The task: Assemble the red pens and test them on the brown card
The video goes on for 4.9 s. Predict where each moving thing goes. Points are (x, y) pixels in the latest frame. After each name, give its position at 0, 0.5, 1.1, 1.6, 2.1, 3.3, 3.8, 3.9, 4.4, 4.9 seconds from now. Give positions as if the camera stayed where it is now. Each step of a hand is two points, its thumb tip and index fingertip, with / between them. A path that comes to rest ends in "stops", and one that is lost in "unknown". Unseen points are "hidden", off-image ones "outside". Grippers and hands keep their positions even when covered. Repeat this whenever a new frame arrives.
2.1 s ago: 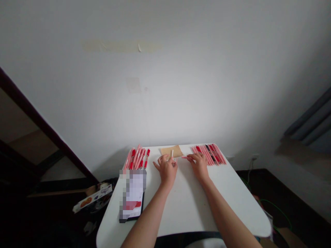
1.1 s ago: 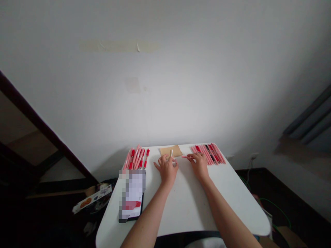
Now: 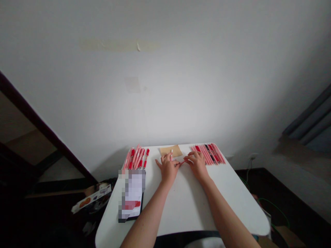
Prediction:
white pen refill: (171, 152) (171, 151) (171, 152) (171, 152) (172, 152) (172, 153) (172, 153) (172, 153) (174, 153) (179, 157)
left hand: (180, 165)/(180, 164) (179, 165)/(179, 164) (180, 165)/(179, 164) (179, 164)/(179, 163) (174, 162)/(173, 160) (171, 159)/(170, 161) (171, 160)/(170, 162) (171, 160)/(170, 162) (171, 159)/(170, 162) (176, 160)/(175, 160)
right hand: (186, 160)/(184, 159) (190, 157)/(188, 156) (190, 156)/(189, 156) (190, 157)/(188, 156) (187, 161)/(185, 162) (186, 162)/(180, 160) (189, 159)/(183, 155) (190, 160)/(182, 154) (188, 163)/(181, 155) (189, 158)/(185, 152)

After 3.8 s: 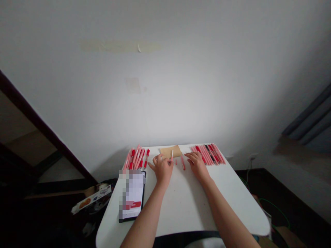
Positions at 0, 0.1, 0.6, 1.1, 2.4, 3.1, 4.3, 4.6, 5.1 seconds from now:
white pen refill: (172, 153) (172, 153) (174, 154) (180, 158) (181, 157) (184, 155) (174, 167) (172, 168) (172, 169)
left hand: (171, 160)/(170, 162) (171, 160)/(170, 162) (171, 160)/(170, 162) (177, 160)/(176, 161) (171, 159)/(171, 159) (169, 158)/(169, 157) (166, 157)/(165, 156) stops
right hand: (190, 160)/(183, 155) (190, 160)/(183, 155) (188, 164)/(182, 155) (189, 158)/(185, 152) (191, 156)/(188, 156) (192, 156)/(190, 155) (180, 162)/(177, 162) (177, 161)/(174, 162) (175, 162)/(171, 163)

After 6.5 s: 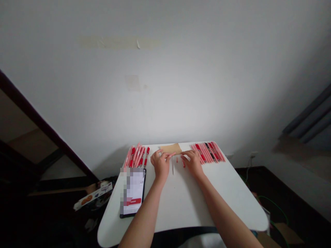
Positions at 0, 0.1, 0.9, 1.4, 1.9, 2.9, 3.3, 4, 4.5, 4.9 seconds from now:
left hand: (171, 156)/(169, 155) (173, 156)/(172, 156) (174, 158)/(175, 157) (174, 158)/(174, 157) (171, 155)/(169, 157) (164, 157)/(163, 158) (174, 161)/(174, 157) (175, 161)/(176, 159) (175, 160)/(176, 159) (168, 159)/(168, 159)

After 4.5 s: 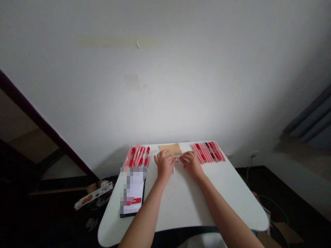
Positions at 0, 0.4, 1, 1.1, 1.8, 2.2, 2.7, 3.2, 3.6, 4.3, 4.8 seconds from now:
pink pen barrel: (173, 159) (168, 158) (167, 160) (167, 160) (166, 159) hidden hidden hidden hidden hidden hidden
left hand: (175, 160)/(176, 158) (168, 158)/(169, 159) (167, 161)/(167, 161) (167, 161)/(167, 161) (164, 159)/(165, 154) (165, 159)/(165, 155) (165, 159)/(165, 155) (165, 159)/(164, 155) (165, 159)/(164, 155) (175, 160)/(174, 158) (177, 161)/(177, 161)
right hand: (180, 159)/(179, 159) (181, 158)/(180, 158) (182, 158)/(180, 158) (182, 158)/(180, 158) (190, 161)/(182, 152) (189, 161)/(182, 153) (182, 161)/(178, 156) (180, 161)/(178, 157) (184, 157)/(182, 153) (188, 159)/(187, 155) (191, 158)/(186, 155)

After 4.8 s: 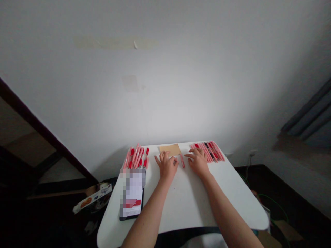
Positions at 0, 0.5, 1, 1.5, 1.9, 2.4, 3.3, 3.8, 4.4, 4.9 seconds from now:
right hand: (190, 159)/(185, 156) (188, 159)/(186, 158) (188, 156)/(185, 156) (184, 157)/(182, 155) (184, 158)/(181, 156) (182, 159)/(181, 157) (182, 158)/(181, 158) (182, 157)/(181, 158) (183, 156)/(181, 156) (184, 160)/(179, 159)

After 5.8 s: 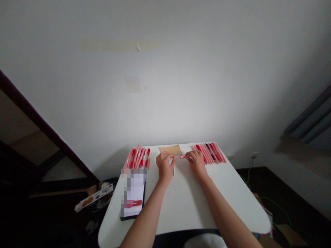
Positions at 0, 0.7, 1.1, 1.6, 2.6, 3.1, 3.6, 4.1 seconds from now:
pink pen barrel: (174, 157) (178, 158) (178, 157) (178, 158) (180, 155) (188, 156) (188, 155) (185, 158)

